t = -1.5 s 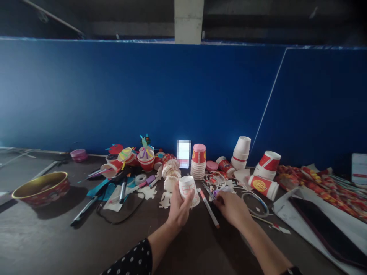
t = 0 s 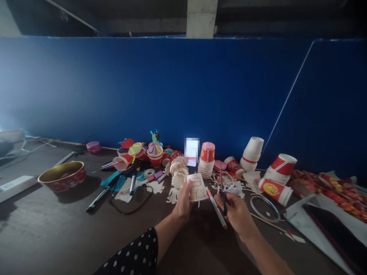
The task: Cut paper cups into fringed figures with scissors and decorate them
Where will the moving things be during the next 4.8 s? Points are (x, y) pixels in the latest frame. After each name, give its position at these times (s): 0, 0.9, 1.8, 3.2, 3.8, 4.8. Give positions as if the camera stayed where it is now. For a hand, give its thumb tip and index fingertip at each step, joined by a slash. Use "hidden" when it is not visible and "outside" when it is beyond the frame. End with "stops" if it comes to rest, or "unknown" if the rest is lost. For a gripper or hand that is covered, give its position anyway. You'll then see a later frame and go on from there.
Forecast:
white paper cup with red markings: (197, 187) (204, 188) (205, 188) (205, 186) (205, 186) (203, 188)
left hand: (191, 179)/(198, 178) (204, 193)/(207, 184) (203, 189)/(208, 184) (199, 185)/(207, 181) (200, 185)/(208, 184) (202, 186)/(206, 182)
right hand: (215, 195)/(217, 202) (215, 196)/(216, 201) (206, 207)/(209, 204) (214, 199)/(213, 204) (213, 199)/(213, 208) (210, 199)/(211, 208)

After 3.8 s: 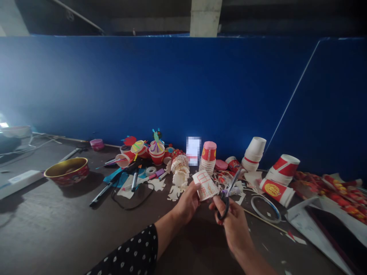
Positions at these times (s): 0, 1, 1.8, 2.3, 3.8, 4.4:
white paper cup with red markings: (205, 185) (204, 186) (197, 183) (191, 177) (195, 181) (195, 182)
black-handled scissors: (227, 196) (222, 196) (211, 202) (201, 209) stops
left hand: (201, 183)/(209, 183) (203, 185)/(207, 181) (191, 175)/(198, 174) (182, 171)/(193, 170) (187, 174)/(198, 175) (187, 174)/(198, 176)
right hand: (213, 198)/(213, 206) (210, 197)/(211, 207) (199, 210)/(201, 214) (197, 216)/(198, 232) (192, 219)/(203, 235) (194, 218)/(204, 231)

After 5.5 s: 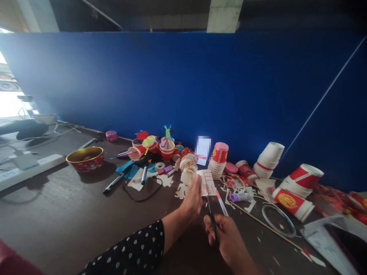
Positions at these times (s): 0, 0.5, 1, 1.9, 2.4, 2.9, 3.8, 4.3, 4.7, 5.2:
white paper cup with red markings: (206, 183) (209, 185) (210, 185) (209, 185) (197, 176) (195, 177) (201, 182) stops
black-handled scissors: (211, 213) (213, 212) (214, 211) (213, 211) (205, 218) (212, 213) (213, 211) stops
left hand: (199, 174)/(209, 176) (202, 176)/(210, 180) (203, 177)/(211, 180) (209, 179)/(212, 177) (191, 169)/(197, 168) (191, 169)/(199, 168) (202, 177)/(205, 173) stops
right hand: (202, 215)/(208, 234) (203, 214)/(210, 232) (204, 214)/(211, 233) (205, 213)/(210, 233) (198, 222)/(206, 240) (209, 214)/(207, 235) (209, 212)/(209, 232) stops

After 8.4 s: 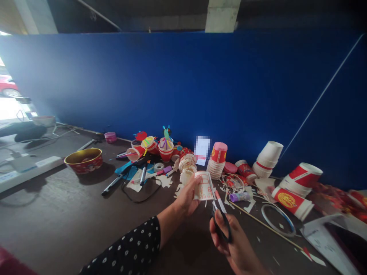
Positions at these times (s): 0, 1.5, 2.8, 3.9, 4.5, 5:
white paper cup with red markings: (203, 186) (198, 183) (203, 174) (206, 178) stops
black-handled scissors: (217, 209) (210, 215) (222, 203) (220, 205) (221, 202) (225, 206)
left hand: (201, 176)/(205, 175) (195, 170)/(199, 170) (195, 173)/(193, 169) (203, 179)/(200, 172) stops
right hand: (215, 210)/(211, 231) (201, 221)/(211, 237) (216, 206)/(222, 224) (213, 209)/(221, 225) (217, 208)/(224, 220) (218, 202)/(225, 222)

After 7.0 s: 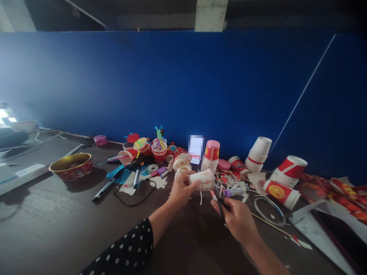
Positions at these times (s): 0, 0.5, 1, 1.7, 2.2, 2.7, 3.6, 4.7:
white paper cup with red markings: (202, 180) (201, 178) (200, 177) (199, 175) (199, 173) (197, 174) (200, 179) (199, 175)
left hand: (201, 181)/(196, 175) (200, 182)/(195, 172) (199, 182)/(195, 171) (198, 182)/(194, 170) (197, 178)/(190, 166) (194, 174)/(193, 170) (199, 180)/(195, 173) (198, 180)/(193, 169)

